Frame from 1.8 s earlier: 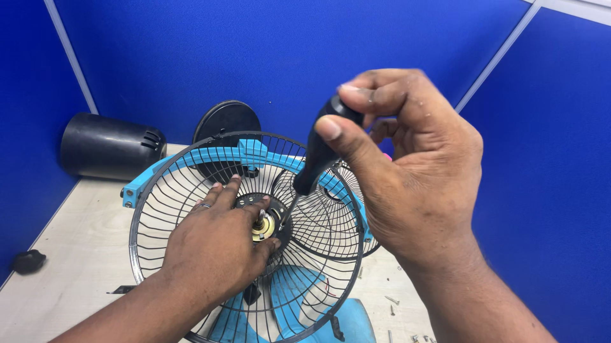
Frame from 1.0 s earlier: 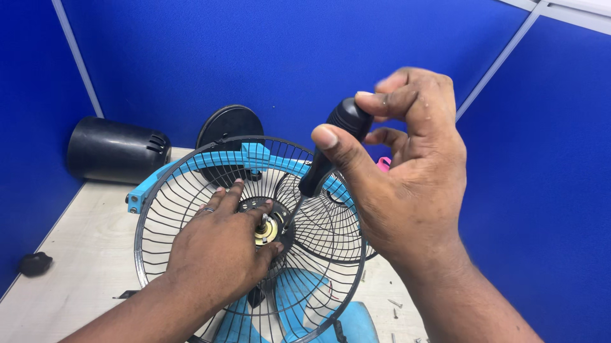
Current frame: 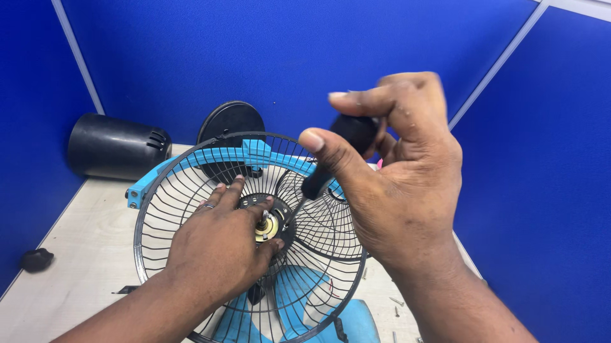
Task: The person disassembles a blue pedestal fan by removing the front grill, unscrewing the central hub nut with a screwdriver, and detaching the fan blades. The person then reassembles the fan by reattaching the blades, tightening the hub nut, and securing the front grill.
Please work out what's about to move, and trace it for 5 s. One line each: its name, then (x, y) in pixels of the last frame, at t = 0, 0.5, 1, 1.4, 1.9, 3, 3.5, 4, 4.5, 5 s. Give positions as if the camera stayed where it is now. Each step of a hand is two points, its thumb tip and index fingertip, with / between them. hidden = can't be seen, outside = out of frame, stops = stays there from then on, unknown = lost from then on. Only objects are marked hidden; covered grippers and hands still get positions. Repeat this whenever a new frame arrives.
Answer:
black-handled screwdriver: (320, 177) (317, 181) (314, 177) (309, 176) (303, 167) (306, 169) (306, 174) (311, 175) (310, 173) (306, 174)
right hand: (309, 140)/(335, 109) (313, 138)/(324, 110) (346, 154)/(329, 78) (306, 135)/(337, 78) (330, 135)/(342, 96) (319, 126)/(329, 87) (336, 125)/(343, 106) (313, 127)/(364, 115) (330, 118)/(361, 117) (314, 138)/(330, 105)

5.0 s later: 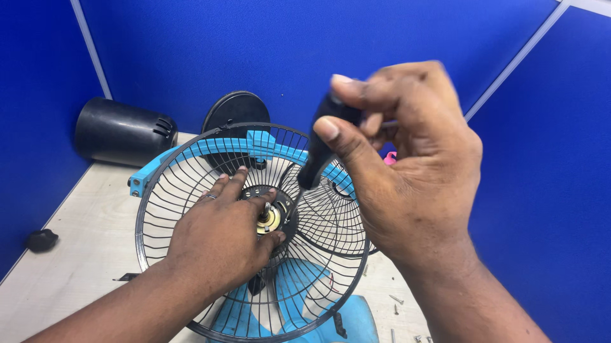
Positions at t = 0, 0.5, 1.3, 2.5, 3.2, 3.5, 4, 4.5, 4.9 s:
black-handled screwdriver: (314, 165) (323, 160) (324, 172) (316, 161) (320, 160) (331, 160) (339, 160) (329, 161) (342, 169)
right hand: (325, 128)/(342, 95) (330, 123)/(348, 75) (321, 122)/(356, 100) (344, 123)/(342, 78) (349, 115)/(356, 78) (339, 115)/(373, 68) (389, 116)/(391, 81) (366, 108)/(386, 95) (361, 124)/(396, 101)

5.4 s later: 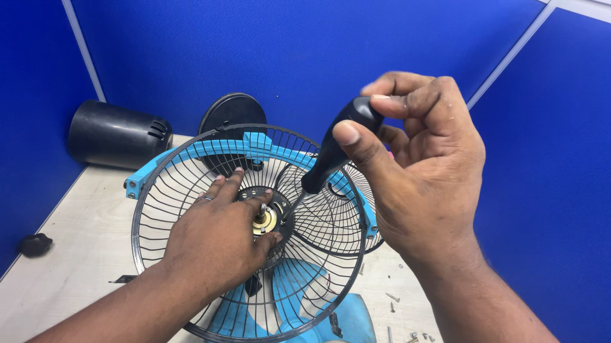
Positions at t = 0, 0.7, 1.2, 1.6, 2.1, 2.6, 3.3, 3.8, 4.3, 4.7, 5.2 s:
black-handled screwdriver: (321, 170) (316, 159) (315, 163) (321, 165) (318, 162) (327, 174) (318, 155) (319, 162) (321, 184) (328, 187) (326, 180)
wire fan grill with motor and blue bracket: (262, 220) (261, 219) (262, 218) (262, 219) (262, 218) (262, 219) (262, 218) (259, 220) (269, 236) (266, 229) (260, 214)
left hand: (275, 237)/(262, 198) (274, 238)/(261, 199) (275, 241)/(263, 198) (274, 238)/(263, 197) (274, 237)/(263, 198) (277, 238)/(265, 193) (275, 238)/(263, 199) (276, 239)/(264, 193) (296, 233)/(301, 207) (275, 255)/(295, 200) (275, 228)/(288, 177)
right hand: (346, 126)/(383, 110) (354, 119)/(367, 99) (349, 120)/(330, 76) (353, 118)/(355, 71) (348, 122)/(367, 90) (327, 139)/(363, 98) (355, 115)/(349, 71) (344, 108)/(351, 73) (348, 136)/(341, 106) (359, 148)/(359, 120) (348, 162)/(361, 122)

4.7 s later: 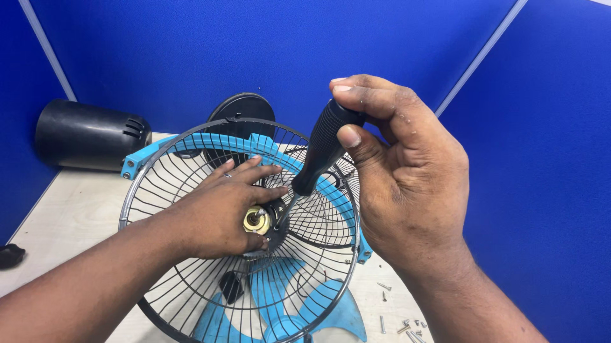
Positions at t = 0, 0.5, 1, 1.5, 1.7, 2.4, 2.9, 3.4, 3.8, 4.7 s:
black-handled screwdriver: (310, 171) (308, 164) (310, 167) (311, 168) (317, 173) (318, 182) (328, 186) (330, 174) (326, 187) (322, 212)
wire fan grill with motor and blue bracket: (253, 222) (246, 207) (247, 210) (248, 221) stops
left hand: (263, 247)/(281, 192) (262, 220)/(274, 170) (257, 201)/(270, 186) (265, 206)/(271, 193) (259, 200)/(271, 185) (269, 203)/(267, 206) (268, 204)/(267, 201) (267, 203)/(264, 200) (266, 200)/(273, 191) (267, 201)/(267, 200)
right hand: (340, 131)/(338, 103) (329, 145)/(340, 104) (328, 139)/(339, 104) (324, 137)/(345, 100) (318, 139)/(354, 112) (323, 151)/(362, 134) (332, 155)/(389, 148) (358, 146)/(391, 142) (342, 175)/(344, 139) (328, 203)/(348, 204)

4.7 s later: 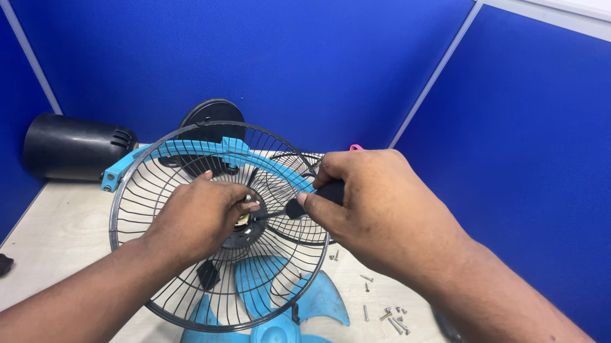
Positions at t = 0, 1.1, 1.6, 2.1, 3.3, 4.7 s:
black-handled screwdriver: (298, 207) (313, 229) (308, 172) (287, 163) (275, 184) (310, 280)
wire fan grill with motor and blue bracket: (234, 219) (230, 214) (226, 213) (213, 213) (220, 225) (214, 201)
left hand: (250, 203)/(251, 203) (238, 203)/(252, 196) (244, 189)/(239, 187) (228, 194)/(223, 190) (239, 208)/(244, 203) (223, 171)/(219, 174)
right hand: (301, 198)/(321, 199) (323, 240)/(327, 226) (328, 159)/(342, 130) (307, 138)/(315, 90) (295, 157)/(294, 126) (274, 235)/(267, 218)

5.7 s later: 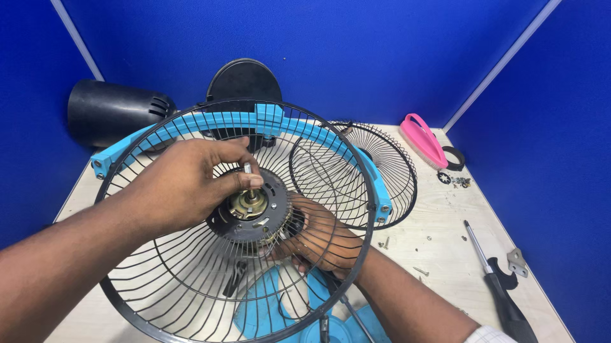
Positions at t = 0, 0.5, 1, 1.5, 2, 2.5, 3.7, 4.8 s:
black-handled screwdriver: (334, 286) (338, 285) (343, 281) (453, 216) (449, 84) (345, 122) (296, 120) (322, 118)
left hand: (259, 183)/(256, 183) (263, 202)/(274, 179) (268, 215)/(269, 189) (263, 206)/(277, 188) (263, 201)/(274, 189) (270, 224)/(273, 189) (274, 226)/(271, 193) (263, 217)/(269, 187)
right hand: (270, 256)/(270, 212) (271, 262)/(270, 219) (300, 248)/(298, 193) (480, 150)/(490, 147) outside outside/(401, 5) (298, 59)/outside (354, 61)/outside

